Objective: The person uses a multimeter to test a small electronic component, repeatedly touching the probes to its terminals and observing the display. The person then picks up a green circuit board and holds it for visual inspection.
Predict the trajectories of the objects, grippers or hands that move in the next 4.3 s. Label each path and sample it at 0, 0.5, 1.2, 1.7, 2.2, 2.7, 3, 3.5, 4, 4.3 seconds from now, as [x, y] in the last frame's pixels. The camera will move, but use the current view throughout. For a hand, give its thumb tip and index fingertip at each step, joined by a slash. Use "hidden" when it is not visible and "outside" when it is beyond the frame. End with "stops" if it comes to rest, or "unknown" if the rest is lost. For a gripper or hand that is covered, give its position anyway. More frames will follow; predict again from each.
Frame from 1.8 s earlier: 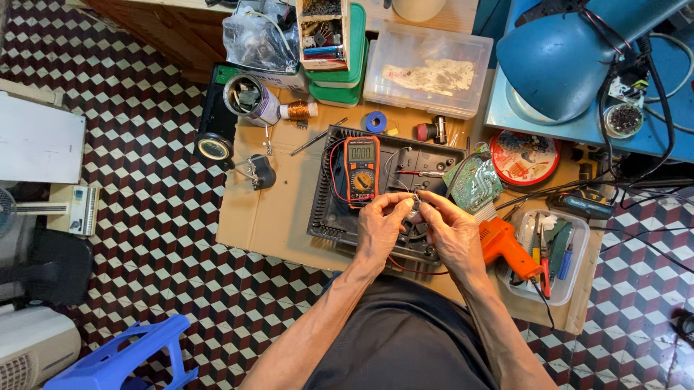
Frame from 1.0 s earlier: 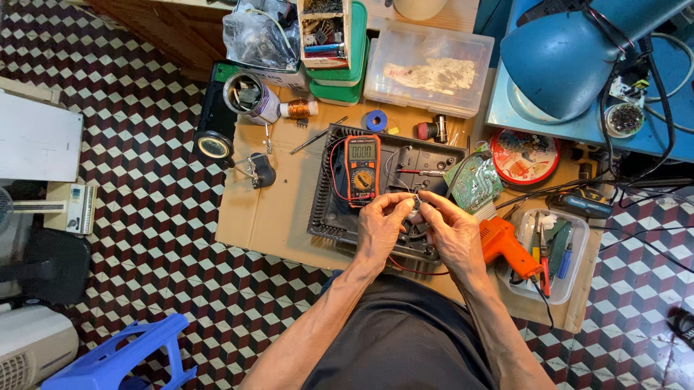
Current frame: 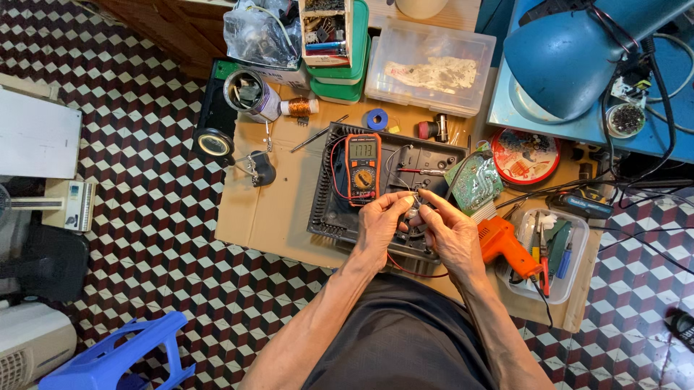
red multimeter probe: [427, 210] [427, 211] [428, 208] [428, 208] [427, 209] [424, 212] [414, 215] [385, 193] [374, 195] [376, 199]
black multimeter probe: [402, 217] [402, 217] [403, 217] [403, 217] [403, 217] [400, 221] [392, 225] [333, 238] [311, 238] [307, 238]
small electronic component: [416, 198] [416, 199] [417, 198] [416, 197] [416, 199] [413, 202] [403, 206] [342, 215] [322, 216] [319, 216]
left hand: [408, 199]/[412, 197] [408, 198]/[413, 197] [409, 198]/[413, 197] [408, 199]/[412, 197] [407, 200]/[412, 199] [405, 203]/[410, 202] [395, 208]/[400, 206] [335, 221]/[341, 219] [315, 222]/[323, 221] [312, 221]/[319, 220]
right hand: [424, 210]/[421, 192] [424, 210]/[422, 192] [424, 209]/[421, 191] [424, 209]/[421, 192] [423, 210]/[421, 192] [422, 213]/[418, 195] [410, 216]/[407, 200] [373, 196]/[381, 187] [370, 190]/[373, 182] [380, 195]/[376, 186]

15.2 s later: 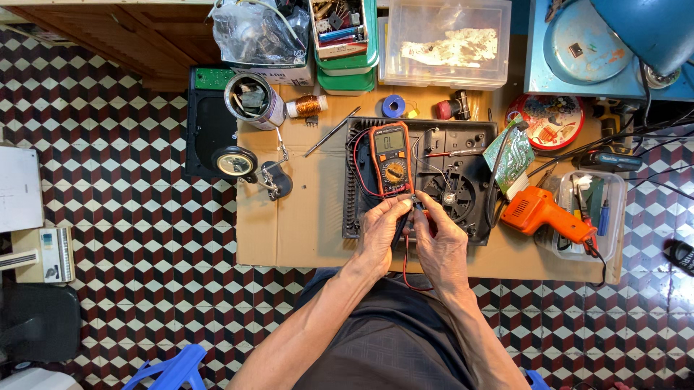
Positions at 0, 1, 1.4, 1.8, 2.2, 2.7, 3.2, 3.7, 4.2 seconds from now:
red multimeter probe: [426, 213] [431, 211] [432, 212] [432, 211] [439, 200] [405, 179] [413, 186] [422, 194] [434, 204]
black multimeter probe: [401, 224] [408, 227] [411, 229] [411, 228] [399, 229] [369, 246] [367, 248] [368, 245] [402, 223]
small electronic component: [414, 199] [415, 200] [416, 202] [417, 201] [402, 202] [371, 219] [369, 221] [369, 219] [405, 196]
left hand: [406, 203]/[413, 199] [408, 205]/[413, 200] [409, 208]/[413, 201] [410, 207]/[413, 199] [399, 211]/[401, 205] [367, 229]/[371, 223] [364, 230]/[368, 225] [365, 226]/[369, 221] [401, 204]/[402, 199]
right hand: [416, 214]/[417, 191] [422, 217]/[417, 193] [425, 218]/[420, 194] [426, 217]/[420, 193] [433, 205]/[428, 186] [395, 181]/[400, 173] [393, 177]/[395, 169] [400, 181]/[394, 171] [425, 212]/[420, 193]

